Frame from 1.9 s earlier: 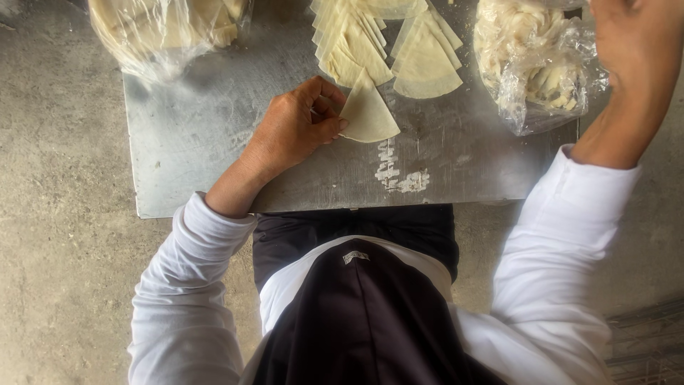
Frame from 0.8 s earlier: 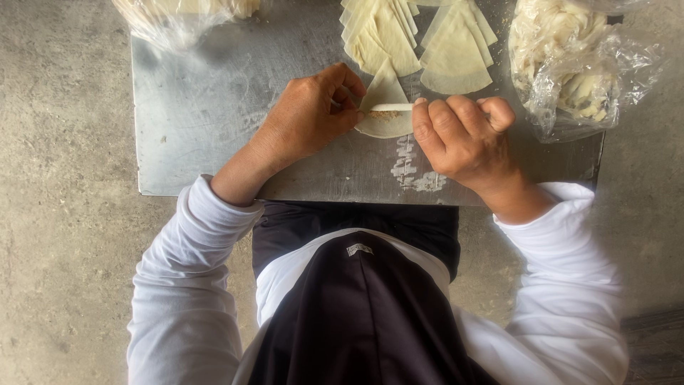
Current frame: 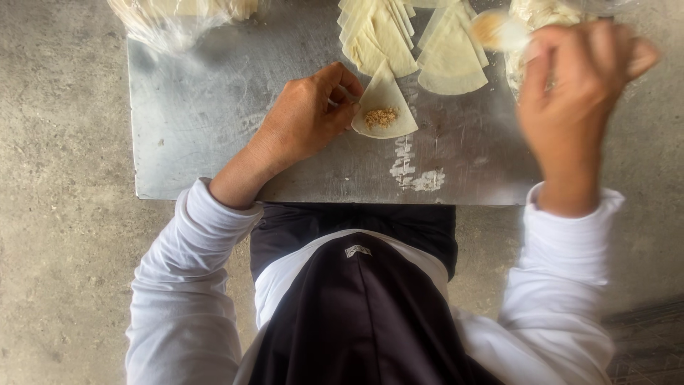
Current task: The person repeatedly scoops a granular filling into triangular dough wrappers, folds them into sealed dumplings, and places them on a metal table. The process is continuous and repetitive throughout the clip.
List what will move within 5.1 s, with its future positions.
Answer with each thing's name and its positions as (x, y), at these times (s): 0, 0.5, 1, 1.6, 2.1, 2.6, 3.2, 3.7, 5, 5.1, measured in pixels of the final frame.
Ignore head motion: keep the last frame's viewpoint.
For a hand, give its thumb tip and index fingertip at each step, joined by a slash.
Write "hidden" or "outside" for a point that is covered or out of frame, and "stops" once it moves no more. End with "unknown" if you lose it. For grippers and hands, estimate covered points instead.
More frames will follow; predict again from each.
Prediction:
white plastic spoon: (511, 32) (546, 21) (612, 1) (612, 1) (612, 1) (612, 1) (612, 1) hidden hidden hidden
triangular dough wrapper: (384, 109) (384, 107) (377, 106) (377, 107) (379, 102) (379, 97) (378, 105) (377, 108) (372, 101) (375, 101)
left hand: (353, 104)/(354, 92) (356, 109)/(360, 96) (362, 123)/(362, 100) (366, 119)/(364, 101) (371, 126)/(369, 116) (371, 128)/(370, 116) (367, 111)/(361, 99) (364, 99)/(361, 93) (371, 98)/(360, 87) (372, 104)/(363, 91)
right hand: (555, 57)/(542, 65) (532, 29)/(533, 22) (402, 127)/(396, 120) (381, 134)/(384, 122) (382, 146)/(382, 128) (382, 154)/(383, 126) (386, 106)/(386, 107) (388, 107)/(387, 105) (375, 112)/(383, 102) (377, 105)/(384, 98)

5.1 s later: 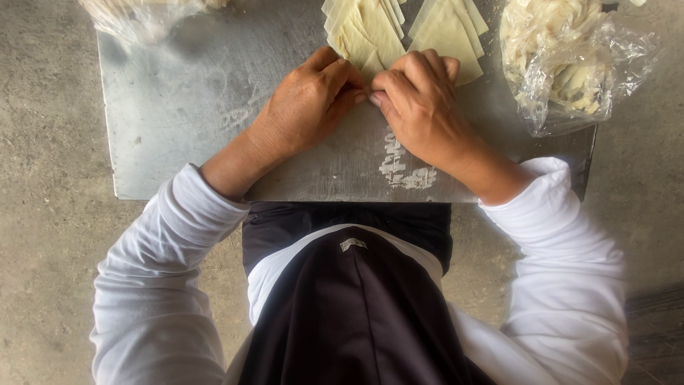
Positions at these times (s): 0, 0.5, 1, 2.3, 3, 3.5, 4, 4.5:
triangular dough wrapper: (367, 93) (365, 86) (367, 99) (367, 90) (606, 121) hidden hidden hidden
left hand: (363, 96)/(353, 82) (361, 78)/(353, 73) (363, 101)/(349, 92) (361, 98)/(354, 78) (332, 63)/(324, 52) (332, 65)/(317, 64) (328, 62)/(312, 45) (315, 65)/(307, 52)
right hand: (369, 97)/(376, 89) (373, 92)/(378, 85) (372, 104)/(378, 94) (374, 112)/(381, 75) (586, 140)/(614, 127) (528, 184)/(527, 178) outside (341, 84)/(346, 56)

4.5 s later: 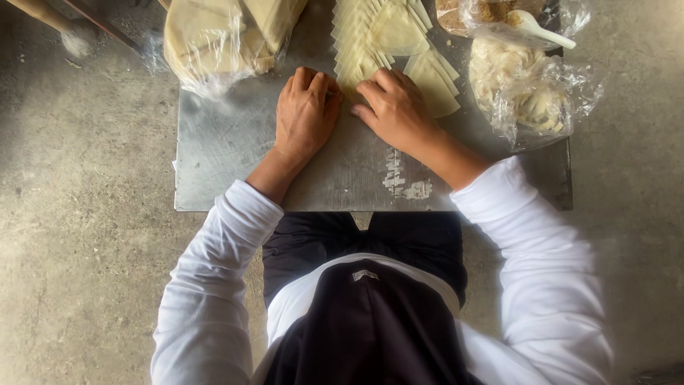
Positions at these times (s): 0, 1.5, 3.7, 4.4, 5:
white plastic spoon: (538, 30) (538, 30) hidden (552, 37) (382, 111)
triangular dough wrapper: hidden (392, 39) (376, 118) stops
left hand: (337, 98)/(331, 88) (340, 100)/(334, 92) (351, 118)/(343, 114) (350, 119)/(342, 115) (344, 119)/(342, 112)
right hand: (355, 110)/(359, 90) (407, 37)/(414, 22) (541, 25)/(540, 25) (578, 59)/(572, 56) (407, 114)/(410, 113)

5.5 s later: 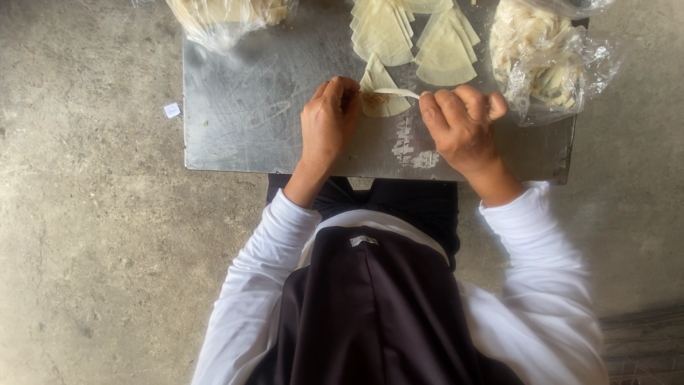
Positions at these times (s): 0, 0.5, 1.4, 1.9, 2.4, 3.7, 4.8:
white plastic spoon: (393, 92) (528, 20) outside stops
triangular dough wrapper: (382, 93) (380, 91) (380, 92) (378, 86) (380, 79) (382, 91) (376, 83)
left hand: (354, 94)/(352, 87) (356, 92)/(352, 84) (363, 97)/(361, 86) (368, 98)/(366, 90) (368, 106)/(374, 94) (374, 90)/(371, 81) (371, 89)/(361, 80)
right hand: (421, 101)/(422, 95) (563, 53)/(551, 54) (405, 105)/(402, 97) (390, 100)/(384, 89) (384, 113)/(384, 103) (387, 92)/(389, 85) (377, 95)/(380, 87)

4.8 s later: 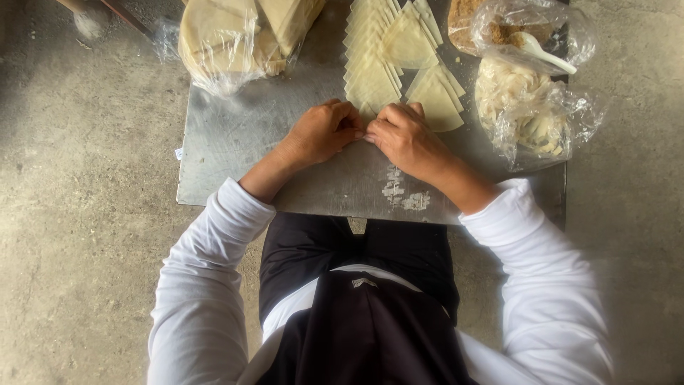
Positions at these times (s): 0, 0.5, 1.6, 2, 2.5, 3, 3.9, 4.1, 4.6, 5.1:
triangular dough wrapper: (364, 130) (366, 132) (373, 121) (370, 118) (369, 123) (373, 117) hidden hidden hidden hidden
left hand: (360, 135)/(352, 128) (360, 138)/(355, 130) (361, 122)/(354, 119) (360, 125)/(356, 111) (364, 123)/(360, 113) (364, 118)/(357, 107) (365, 116)/(359, 111) (365, 120)/(360, 115) (361, 117)/(356, 113) (359, 118)/(356, 113)
right hand: (366, 141)/(368, 134) (369, 139)/(371, 132) (373, 130)/(375, 118) (373, 126)/(375, 114) (375, 131)/(377, 118) (371, 128)/(375, 109) (562, 228)/(561, 228) (533, 217)/(530, 220) (660, 228)/(655, 225) (410, 96)/(411, 79)

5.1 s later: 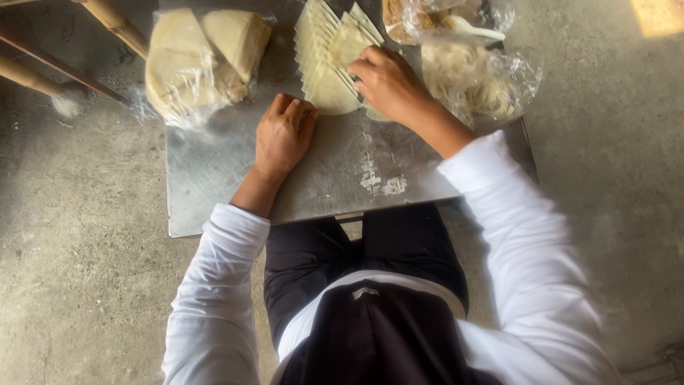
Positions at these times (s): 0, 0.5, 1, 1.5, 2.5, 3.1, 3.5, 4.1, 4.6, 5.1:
white plastic spoon: (469, 29) (469, 29) (469, 29) (469, 29) (469, 16) (473, 18) (463, 21) (485, 20) (408, 103) (371, 138)
triangular dough wrapper: (348, 45) (353, 43) (383, 27) (339, 115) (347, 123) (376, 74) (362, 135) stops
left hand: (314, 113)/(311, 109) (316, 114)/(312, 112) (311, 105)/(310, 106) (327, 125)/(315, 114) (326, 124)/(318, 119) (355, 85)/(352, 86) (340, 142)/(337, 140) (338, 144)/(330, 138) stops
right hand: (356, 86)/(353, 71) (369, 44)/(369, 45) (389, 24)/(384, 20) (338, 143)/(333, 137) (488, 25)/(495, 21) (489, 25)/(492, 24) (482, 24)/(480, 29) (515, 23)/(509, 28) (443, 107)/(436, 108) (392, 143)/(391, 139)

